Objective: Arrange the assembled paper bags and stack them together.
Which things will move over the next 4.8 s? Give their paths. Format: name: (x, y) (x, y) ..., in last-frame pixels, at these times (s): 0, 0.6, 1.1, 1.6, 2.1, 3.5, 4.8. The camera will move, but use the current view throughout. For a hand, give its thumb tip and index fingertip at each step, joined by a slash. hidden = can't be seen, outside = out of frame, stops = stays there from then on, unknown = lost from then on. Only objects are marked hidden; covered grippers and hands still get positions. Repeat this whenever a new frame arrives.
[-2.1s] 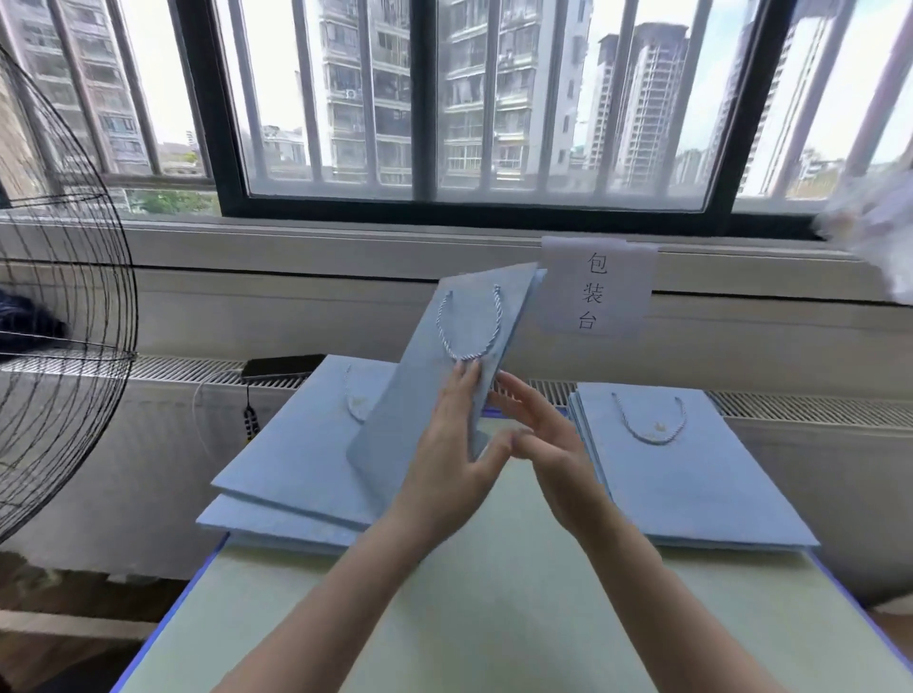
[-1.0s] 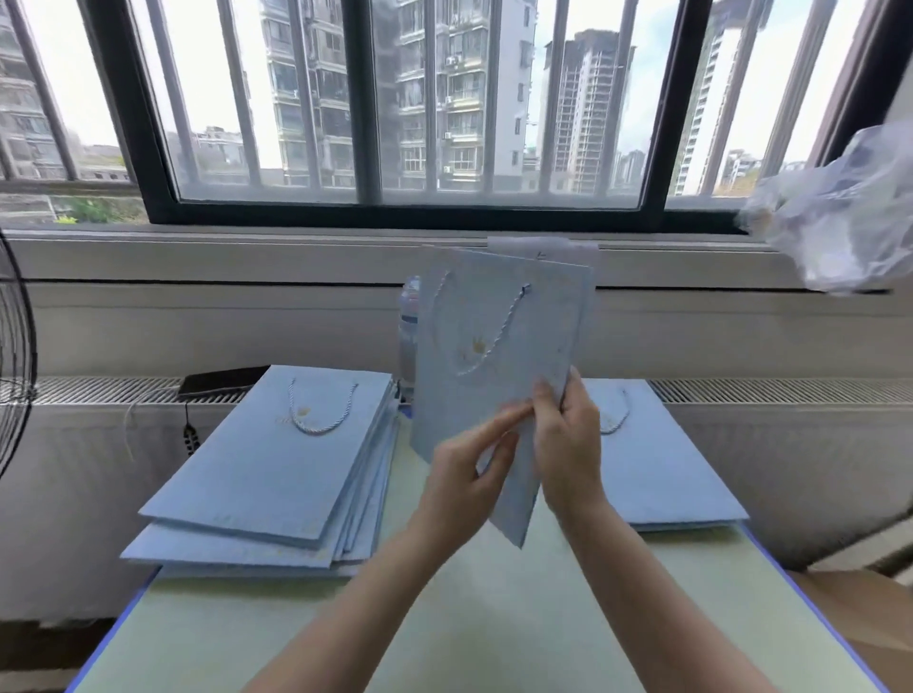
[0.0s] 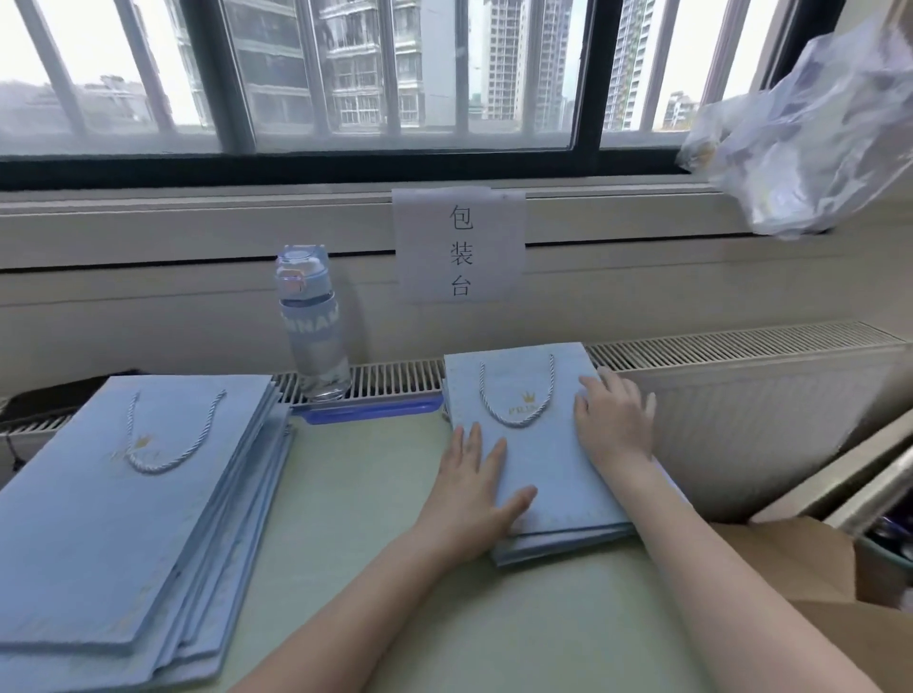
light blue paper bag: (539, 440) (571, 417) stops
light blue paper bag: (121, 493) (121, 493) (155, 495) (180, 490) (198, 480) (312, 434) (328, 412)
left hand: (527, 484)/(499, 430) (133, 453)/(88, 416) outside (51, 529)/(33, 547) (100, 526)/(51, 505) (164, 442)/(196, 423) (176, 437)/(183, 403)
right hand: (584, 397)/(584, 382) (241, 459)/(282, 412) (207, 523)/(216, 479) (252, 519)/(236, 474) (261, 512)/(263, 470) (287, 494)/(301, 407) (433, 404)/(416, 370)

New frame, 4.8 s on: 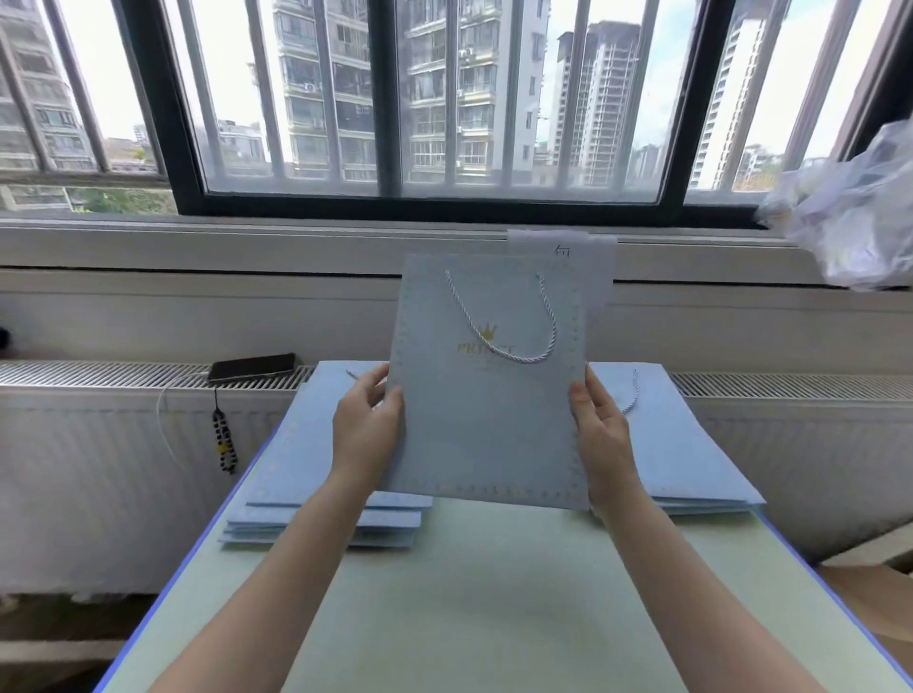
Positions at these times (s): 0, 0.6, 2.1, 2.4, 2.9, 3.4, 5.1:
light blue paper bag: (489, 380) (621, 402) (619, 415) (619, 415) (619, 415) (619, 415) hidden
light blue paper bag: (317, 436) (317, 436) (363, 437) (369, 406) (416, 349) (479, 370) (621, 413)
left hand: (397, 382)/(397, 363) (573, 425)/(557, 392) (404, 448)/(381, 416) (394, 424)/(379, 383) (373, 371)/(384, 359) (430, 386)/(438, 373) (579, 458)/(557, 425)
right hand: (572, 378)/(561, 353) (689, 419)/(695, 413) (402, 450)/(408, 445) (409, 433)/(414, 394) (392, 450)/(377, 395) (449, 418)/(468, 368) (684, 453)/(693, 442)

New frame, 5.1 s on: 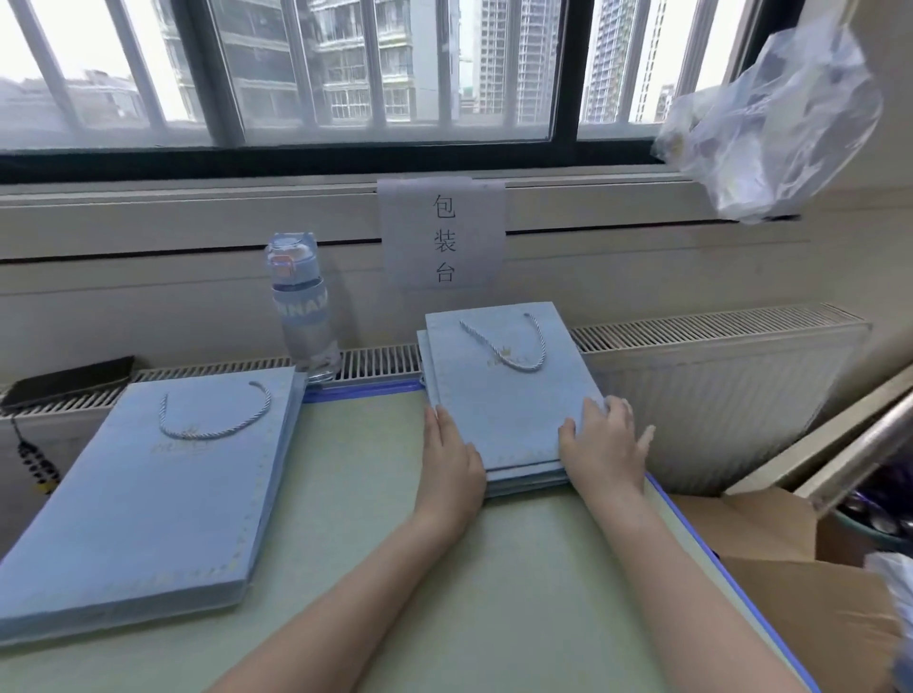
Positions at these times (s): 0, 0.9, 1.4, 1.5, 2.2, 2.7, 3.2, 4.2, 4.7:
light blue paper bag: (164, 479) (164, 479) (146, 481) (149, 482) (206, 383) (276, 370) (486, 362) (506, 397) (519, 401)
left hand: (462, 446)/(438, 409) (188, 511)/(154, 463) (243, 483)/(218, 431) (250, 482)/(217, 430) outside (227, 414)/(214, 343) (435, 403)/(400, 360) (470, 439)/(433, 396) (94, 454)/(35, 443)
right hand: (576, 422)/(587, 407) (191, 508)/(256, 449) (238, 499)/(243, 418) (256, 499)/(259, 419) (244, 410)/(314, 347) (269, 405)/(299, 353) (555, 354)/(556, 321) (583, 404)/(595, 377) (231, 446)/(278, 409)

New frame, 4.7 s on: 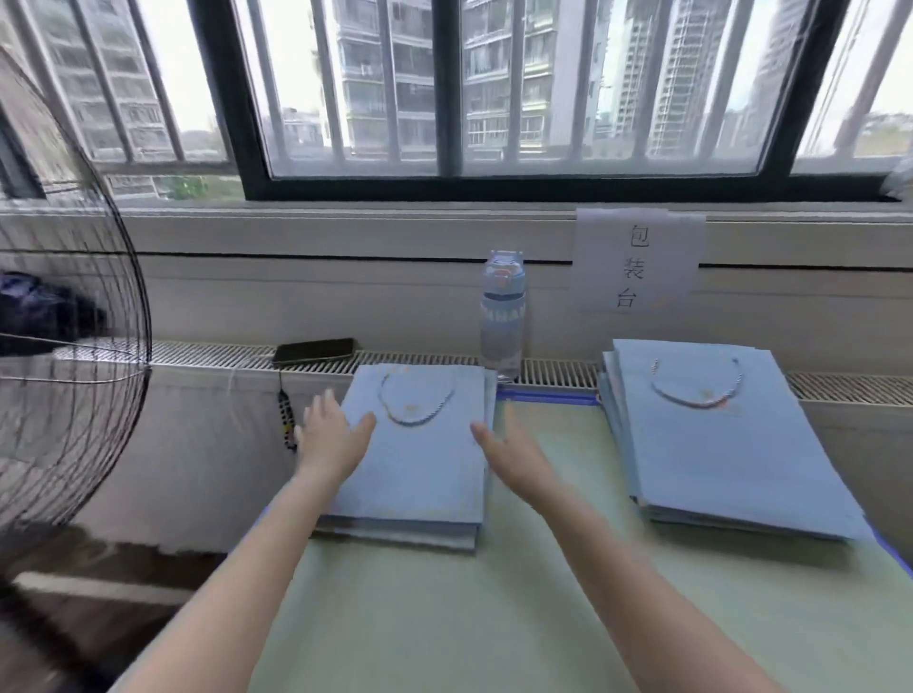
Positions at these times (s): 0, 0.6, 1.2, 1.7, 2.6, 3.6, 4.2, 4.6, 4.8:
stack of light blue paper bags: (411, 443) (418, 441) (511, 390) (506, 414) (510, 417) (508, 432) stops
left hand: (369, 408)/(326, 392) (375, 464)/(359, 428) (466, 435)/(414, 382) (432, 331)/(396, 304) (411, 291)/(391, 247) (523, 286)/(523, 289) (430, 276)/(437, 263) (403, 277)/(409, 273) (398, 274)/(400, 277)
right hand: (471, 422)/(497, 399) (464, 452)/(487, 425) (550, 424)/(582, 387) (590, 330)/(597, 306) (602, 304)/(610, 261) (602, 310)/(610, 298) (591, 303)/(605, 292) stops

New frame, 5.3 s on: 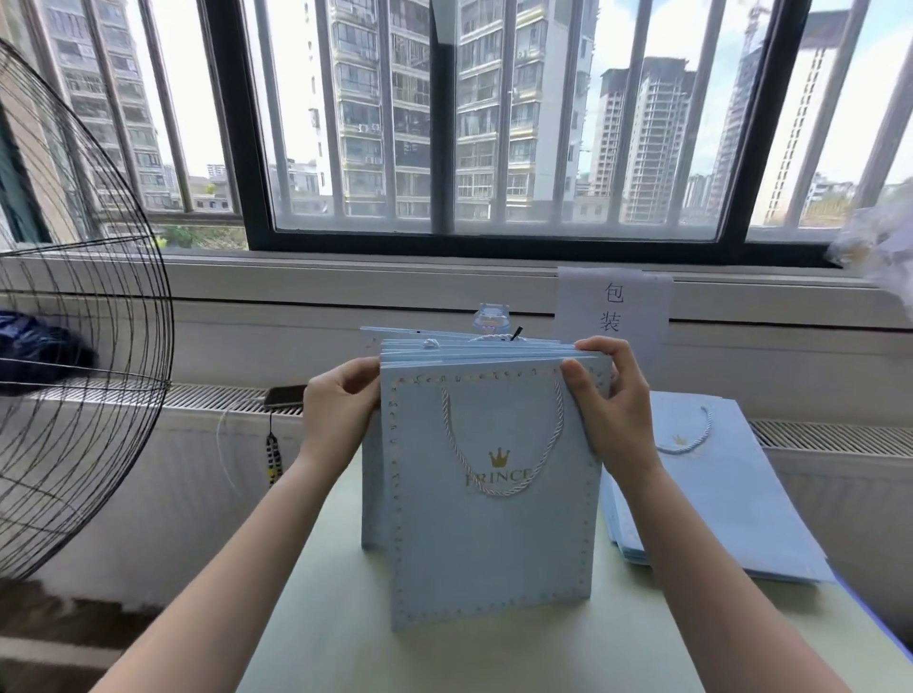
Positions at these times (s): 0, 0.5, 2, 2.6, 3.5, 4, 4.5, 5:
stack of light blue paper bags: (492, 483) (491, 482) (587, 452) (685, 470) (634, 529) (525, 559) (530, 438) (530, 450)
stack of light blue paper bags: (742, 574) (742, 574) (742, 574) (742, 574) outside outside (562, 444) (537, 425)
left hand: (394, 383)/(396, 365) (391, 404)/(404, 389) (514, 403)/(509, 418) (628, 460)/(606, 450) (569, 520)/(569, 514) (451, 552)/(462, 549) (456, 395)/(397, 347) (475, 435)/(413, 371)
right hand: (567, 362)/(578, 350) (563, 360)/(575, 347) (658, 431)/(655, 445) (742, 458)/(733, 478) (700, 549)/(700, 547) (589, 559)/(613, 526) (601, 435)/(671, 369) (596, 451)/(653, 394)

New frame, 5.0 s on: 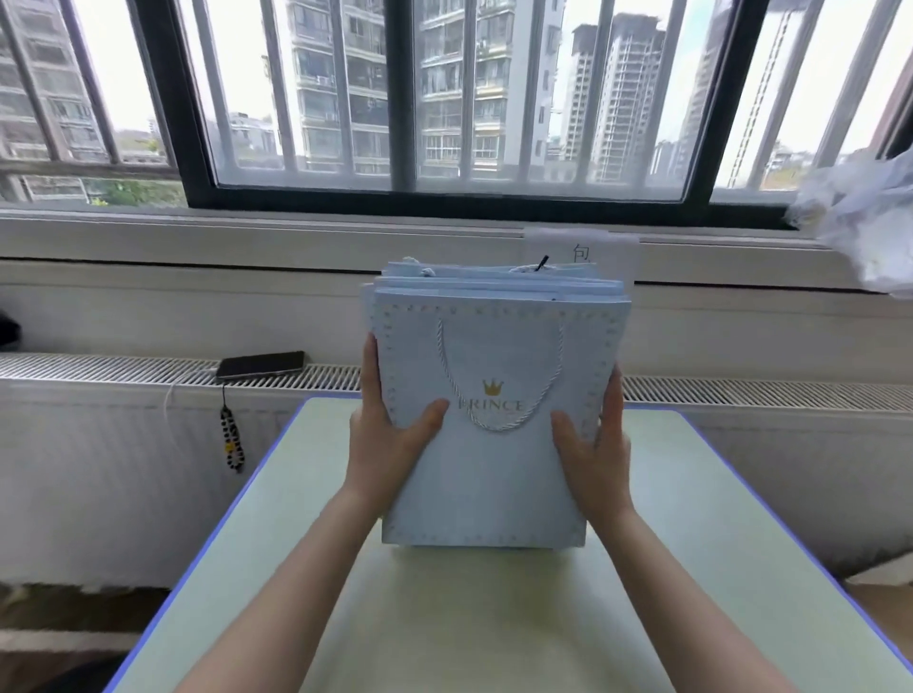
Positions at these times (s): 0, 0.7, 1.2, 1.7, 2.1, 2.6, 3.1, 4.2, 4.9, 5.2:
stack of light blue paper bags: (492, 414) (482, 393) (487, 426) (485, 423) (485, 409) (487, 417) (486, 415) (489, 431) (489, 454) (492, 455)
stack of light blue paper bags: (492, 386) (475, 366) (478, 401) (476, 394) (469, 377) (480, 377) (486, 381) (493, 385) (502, 402) (519, 405)
left hand: (436, 401)/(367, 335) (441, 396)/(358, 321) (443, 449)/(366, 376) (444, 451)/(388, 379) (443, 437)/(382, 366) (448, 439)/(391, 378) (415, 328)/(401, 299) (364, 299)/(409, 294) (381, 195)/(387, 218) (604, 292)/(594, 198)
right hand: (559, 413)/(617, 353) (530, 403)/(602, 333) (524, 456)/(594, 393) (524, 454)/(585, 387) (519, 440)/(597, 366) (519, 444)/(588, 373) (519, 447)/(587, 372) (575, 354)/(618, 283) (575, 364)/(600, 319) (577, 366)/(606, 324)

